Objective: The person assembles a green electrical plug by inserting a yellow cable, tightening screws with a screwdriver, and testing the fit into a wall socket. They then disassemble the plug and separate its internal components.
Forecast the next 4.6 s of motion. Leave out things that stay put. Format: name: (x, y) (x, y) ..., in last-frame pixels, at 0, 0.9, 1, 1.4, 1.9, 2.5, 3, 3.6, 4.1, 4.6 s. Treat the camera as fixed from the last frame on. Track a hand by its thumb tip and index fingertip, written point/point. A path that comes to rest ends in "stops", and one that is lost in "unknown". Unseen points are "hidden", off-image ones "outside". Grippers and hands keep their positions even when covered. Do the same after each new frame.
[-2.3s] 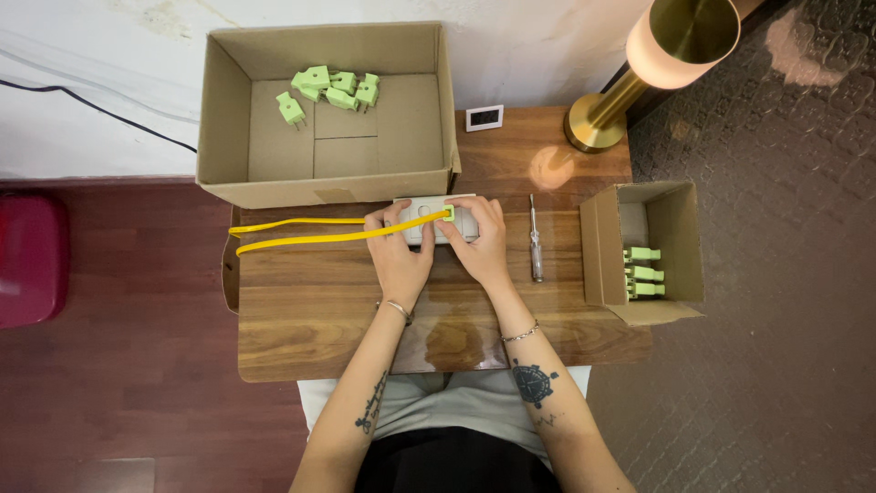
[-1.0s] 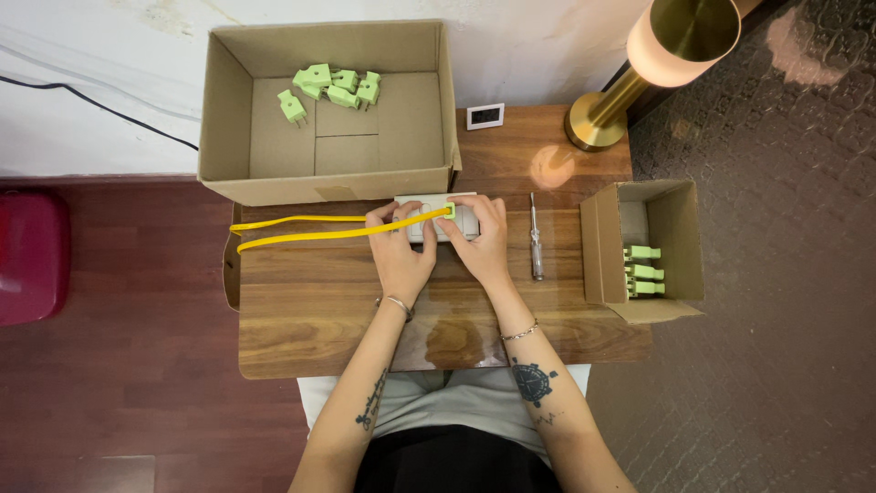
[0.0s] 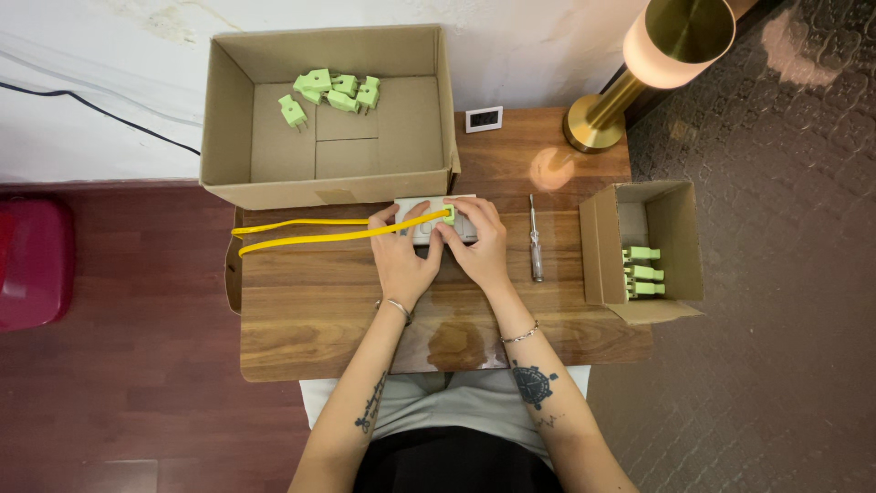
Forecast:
green electrical plug: (449, 215) (448, 214) (447, 214) (447, 214) (451, 214) (458, 218) (463, 222) (476, 272) stops
yellow cable: (337, 237) (337, 237) (337, 237) (337, 237) (340, 238) (341, 241) (339, 246) (341, 269) stops
left hand: (438, 232)/(427, 205) (438, 235)/(427, 205) (438, 235)/(426, 204) (440, 236)/(427, 204) (442, 235)/(427, 205) (440, 234)/(427, 206) (442, 250)/(448, 237) (466, 290)/(479, 279) (476, 282)/(477, 268) (482, 278)/(474, 259)
right hand: (438, 222)/(446, 201) (436, 224)/(440, 201) (436, 224)/(440, 202) (436, 225)/(440, 202) (438, 224)/(443, 204) (445, 223)/(450, 204) (449, 228)/(458, 209) (476, 278)/(474, 268) (483, 280)/(476, 256) (521, 261)/(526, 239)

